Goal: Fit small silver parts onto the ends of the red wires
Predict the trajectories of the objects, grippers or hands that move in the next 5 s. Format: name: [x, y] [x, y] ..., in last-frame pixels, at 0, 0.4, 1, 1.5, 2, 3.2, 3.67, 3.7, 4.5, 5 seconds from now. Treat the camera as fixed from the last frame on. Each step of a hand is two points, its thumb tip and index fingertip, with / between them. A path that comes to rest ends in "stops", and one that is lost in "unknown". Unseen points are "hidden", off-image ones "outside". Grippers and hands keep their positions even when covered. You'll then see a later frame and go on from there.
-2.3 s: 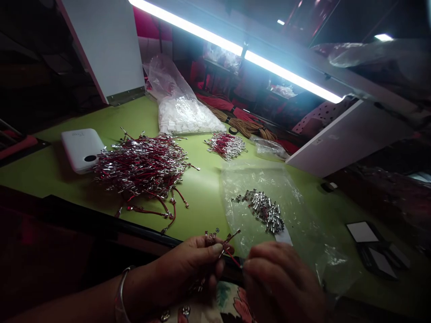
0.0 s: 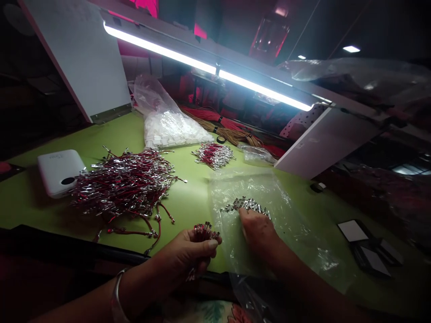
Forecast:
small silver part: hidden [229, 230] [221, 242] [221, 230] hidden hidden hidden hidden hidden hidden
left hand: [220, 242]/[219, 241] [222, 234]/[223, 242] [225, 240]/[220, 255] [220, 235]/[209, 244] [222, 244]/[215, 255] [214, 236]/[212, 251] [217, 247]/[209, 269] [217, 248]/[209, 270] [215, 239]/[210, 253] [212, 240]/[208, 256]
right hand: [250, 223]/[241, 223] [231, 222]/[235, 224] [223, 241]/[225, 252] [250, 241]/[245, 246] [225, 231]/[228, 237] [226, 207]/[220, 211] [214, 230]/[218, 234] [214, 231]/[218, 234] [235, 209]/[230, 214] [226, 217]/[226, 220]

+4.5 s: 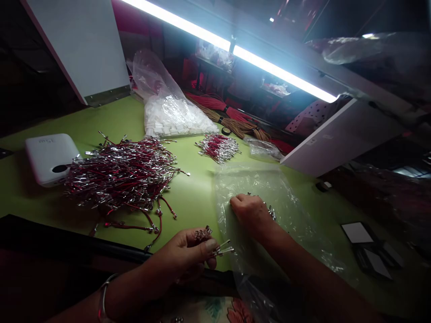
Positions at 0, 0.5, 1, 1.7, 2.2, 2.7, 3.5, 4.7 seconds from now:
bunch of red wires with metal ends: [205, 240] [205, 243] [207, 246] [208, 247] [203, 240] [207, 251] [203, 245] [208, 265]
small silver part: hidden [229, 219] [216, 238] [218, 246] hidden hidden hidden hidden
small silver part: hidden hidden hidden hidden [235, 207] [212, 238] hidden hidden
left hand: [221, 240]/[215, 253] [218, 240]/[212, 256] [217, 244]/[213, 264] [221, 244]/[213, 261] [212, 234]/[208, 250] [216, 246]/[210, 271] [215, 238]/[207, 257] [224, 258]/[215, 280]
right hand: [240, 206]/[234, 211] [232, 214]/[231, 217] [221, 238]/[221, 241] [221, 243]/[220, 247] [238, 211]/[233, 210] [214, 230]/[218, 232] [241, 205]/[235, 209] [210, 255]/[204, 247]

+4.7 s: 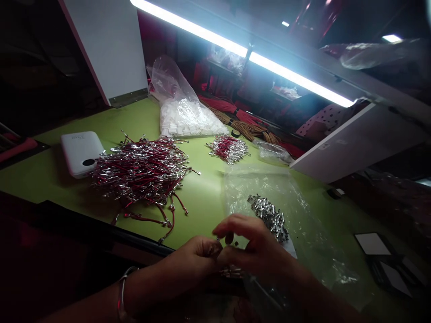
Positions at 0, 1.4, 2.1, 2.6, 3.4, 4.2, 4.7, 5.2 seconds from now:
bunch of red wires with metal ends: [220, 259] [221, 248] [222, 254] [222, 262] [218, 244] [222, 263] [223, 271] [218, 245]
small silver part: hidden [232, 234] [228, 246] hidden hidden hidden hidden hidden
small silver part: hidden hidden hidden hidden [250, 208] [223, 246] [223, 253] hidden
left hand: [235, 254]/[225, 275] [227, 242]/[219, 259] [227, 244]/[219, 259] [229, 248]/[221, 265] [222, 236]/[214, 254] [227, 254]/[218, 278] [228, 257]/[217, 279] [223, 235]/[213, 252]
right hand: [221, 250]/[216, 241] [232, 227]/[235, 231] [231, 240]/[237, 247] [230, 254]/[233, 266] [253, 211]/[249, 210] [227, 243]/[230, 253] [225, 254]/[228, 264] [253, 205]/[245, 206]

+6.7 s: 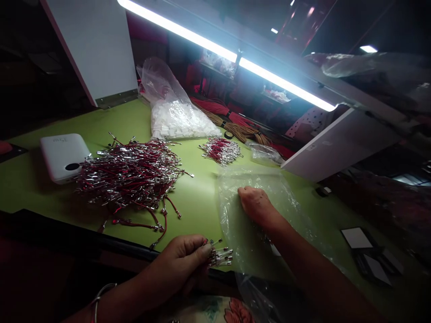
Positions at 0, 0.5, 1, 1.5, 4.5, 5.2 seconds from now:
bunch of red wires with metal ends: [214, 256] [219, 267] [221, 289] [218, 193] hidden hidden
left hand: [216, 245]/[207, 268] [222, 255]/[214, 282] [226, 269]/[222, 297] [216, 196]/[215, 199] unknown
right hand: [246, 198]/[242, 200] [218, 236]/[222, 241] [215, 264]/[218, 274] [242, 232]/[234, 224] unknown

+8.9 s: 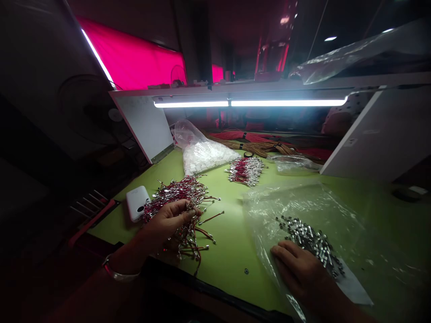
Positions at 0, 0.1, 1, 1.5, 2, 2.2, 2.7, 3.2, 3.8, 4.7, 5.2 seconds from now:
bunch of red wires with metal ends: [187, 221] [189, 221] [195, 219] [225, 233] [235, 244] [240, 253] [245, 294] [242, 296] [245, 298] [248, 295] [243, 290]
left hand: [200, 211]/[202, 215] [201, 210]/[202, 214] [201, 199]/[198, 202] [229, 215]/[229, 218] [247, 245]/[248, 237] [250, 250]/[250, 253] outside [251, 305]/[264, 316] [254, 301]/[262, 312] [257, 306]/[254, 302] [251, 294]/[248, 296]
right hand: [281, 260]/[271, 255] [282, 261]/[271, 255] [285, 257]/[276, 252] [239, 282]/[246, 290] [239, 271]/[248, 285] [237, 283]/[244, 297] [258, 291]/[244, 259] [256, 296]/[239, 270] [261, 294]/[257, 299] [258, 291]/[260, 293] [253, 288]/[262, 295]

